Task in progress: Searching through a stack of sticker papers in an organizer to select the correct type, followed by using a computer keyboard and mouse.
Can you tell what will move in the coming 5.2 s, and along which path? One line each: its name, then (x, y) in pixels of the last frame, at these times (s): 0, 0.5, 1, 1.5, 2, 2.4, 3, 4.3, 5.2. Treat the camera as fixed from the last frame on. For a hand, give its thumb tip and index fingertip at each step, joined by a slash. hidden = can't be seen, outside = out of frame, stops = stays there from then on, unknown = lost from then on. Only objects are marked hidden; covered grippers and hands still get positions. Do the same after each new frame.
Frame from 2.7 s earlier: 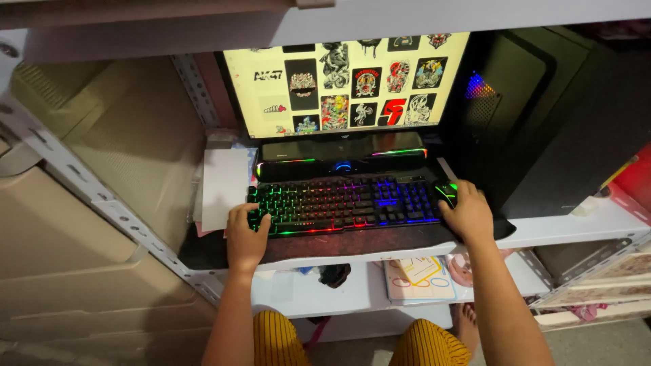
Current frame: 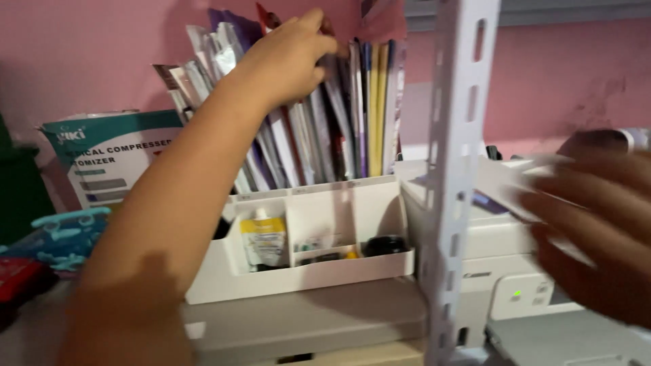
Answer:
bunch of plastic-wrapped paper packs: (285, 127) (276, 130) (268, 136) (285, 144) (279, 144) (273, 143) (268, 143) (280, 139) (283, 147)
left hand: (326, 71)/(347, 54) (295, 54)/(315, 27) (271, 60)/(290, 67) (309, 77)/(288, 66) (302, 85)/(281, 68) (299, 85)/(274, 72) (297, 87)/(274, 76) (309, 86)/(285, 64) (310, 84)/(291, 67)
right hand: (538, 215)/(514, 194) (358, 115)/(318, 82) (342, 110)/(335, 105) (357, 107)/(340, 99) (363, 108)/(344, 102) (366, 110)/(347, 104) (359, 110)/(343, 99) (314, 85)/(336, 55) (319, 125)/(334, 121)

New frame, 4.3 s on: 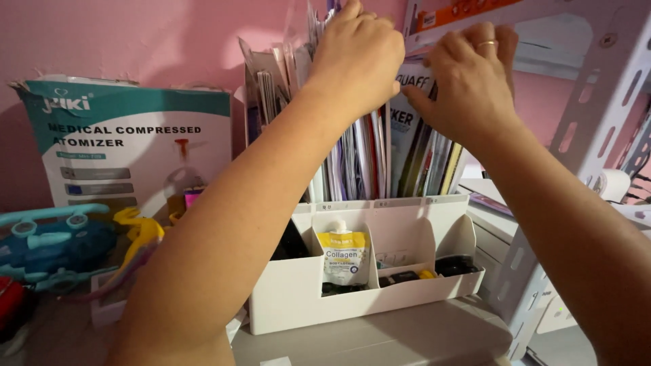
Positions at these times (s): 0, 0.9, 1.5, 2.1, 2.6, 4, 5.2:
light blue Quaff vinyl inkjet sticker pack: (404, 122) (405, 120) (404, 120) (471, 75) (481, 71) (488, 71) (431, 66)
left hand: (400, 91)/(381, 63) (401, 89)/(385, 67) (399, 88)/(380, 70) (374, 63)/(390, 53) (369, 56)/(386, 64) (367, 59)/(383, 62) (392, 86)/(388, 55)
right hand: (403, 90)/(431, 65) (399, 133)/(423, 131) (397, 134)/(413, 141) (492, 112)/(510, 99) (503, 116)/(521, 111) (525, 124)/(532, 115) (406, 132)/(399, 86)

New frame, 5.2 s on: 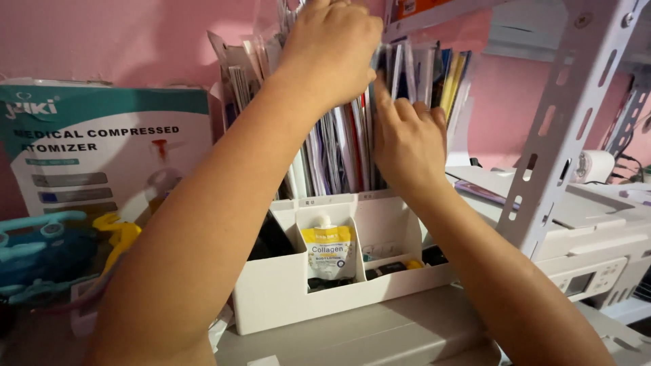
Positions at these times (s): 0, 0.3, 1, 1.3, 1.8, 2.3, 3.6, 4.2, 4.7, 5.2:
red and white A4 paper pack: hidden hidden hidden hidden hidden hidden (374, 114) (394, 97) (382, 105) (374, 121)
left hand: (371, 75)/(366, 44) (362, 70)/(365, 54) (343, 67)/(356, 65) (337, 62)/(358, 60) (345, 69)/(358, 69) (342, 63)/(355, 68) (346, 70)/(367, 59) (344, 61)/(363, 58) (340, 57)/(360, 59) (360, 54)/(369, 45)
right hand: (388, 122)/(378, 75) (393, 125)/(385, 90) (390, 117)/(410, 117) (410, 115)/(420, 124) (411, 94)/(421, 105) (414, 95)/(422, 104) (364, 99)/(390, 119) (417, 82)/(426, 98) (404, 87)/(424, 84) (365, 105)/(368, 90)

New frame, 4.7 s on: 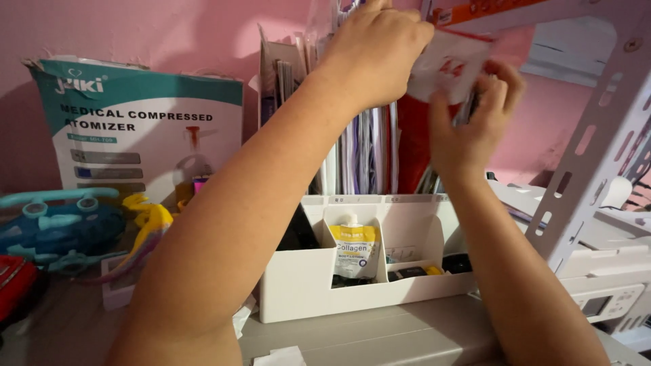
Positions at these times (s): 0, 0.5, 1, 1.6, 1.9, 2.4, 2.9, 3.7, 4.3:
red and white A4 paper pack: (425, 107) (414, 122) (416, 123) (416, 123) hidden hidden hidden hidden hidden
white Quaff A4 glossy photo sticker pack: hidden hidden hidden hidden (457, 122) (455, 124) (457, 132) (458, 123) (488, 78)
left hand: (386, 56)/(406, 60) (408, 55)/(417, 46) (383, 61)/(413, 49) (408, 76)/(471, 64) (419, 74)/(427, 80) (434, 100)/(432, 84) (441, 119)/(448, 110) (425, 114)/(421, 120) (415, 107)/(416, 123)
right hand: (448, 91)/(470, 89) (407, 106)/(409, 92) (410, 110)/(415, 86) (471, 113)/(519, 54) (472, 106)/(494, 87) (466, 105)/(482, 92) (455, 111)/(461, 115) (461, 97)/(459, 109) (537, 43)/(532, 67)

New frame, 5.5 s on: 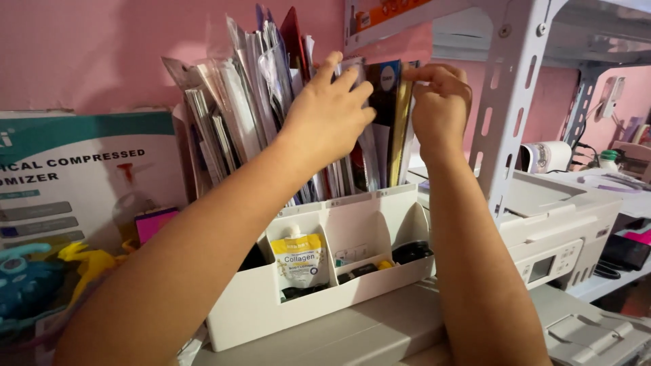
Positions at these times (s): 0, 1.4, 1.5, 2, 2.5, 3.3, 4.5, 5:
blue cold laminating film pack #1: hidden hidden hidden (363, 114) (383, 89) (357, 119) hidden hidden
left hand: (352, 120)/(364, 115) (342, 103)/(348, 91) (343, 104)/(347, 92) (341, 97)/(351, 91) (338, 97)/(345, 91) (337, 93)/(356, 75) (330, 97)/(357, 62) (335, 99)/(339, 83)
right hand: (421, 89)/(404, 75) (362, 112)/(366, 91) (364, 109)/(369, 91) (365, 106)/(379, 106) (420, 71)/(414, 78) (361, 117)/(373, 78) (365, 104)/(366, 93) (359, 99)/(381, 118)

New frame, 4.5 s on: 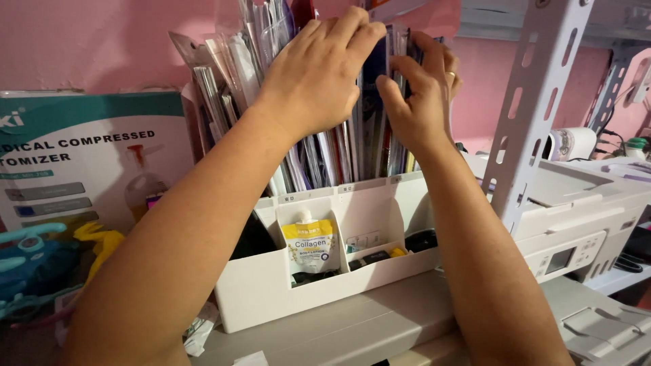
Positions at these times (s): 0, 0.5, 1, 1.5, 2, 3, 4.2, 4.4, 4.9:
blue cold laminating film pack #6: (373, 102) (373, 104) (393, 74) (375, 97) (375, 101) (389, 102) hidden hidden hidden
left hand: (345, 73)/(376, 32) (350, 75)/(355, 57) (341, 72)/(363, 40) (341, 70)/(375, 27) (344, 76)/(384, 24) (350, 80)/(344, 67) (341, 67)/(365, 35) (346, 79)/(367, 40) (336, 76)/(342, 67)
right hand: (382, 80)/(383, 69) (375, 75)/(398, 96) (425, 44)/(439, 83) (372, 81)/(392, 38) (382, 78)/(414, 14) (365, 91)/(379, 84) (363, 78)/(376, 86) (352, 89)/(369, 76) (378, 84)/(388, 76)

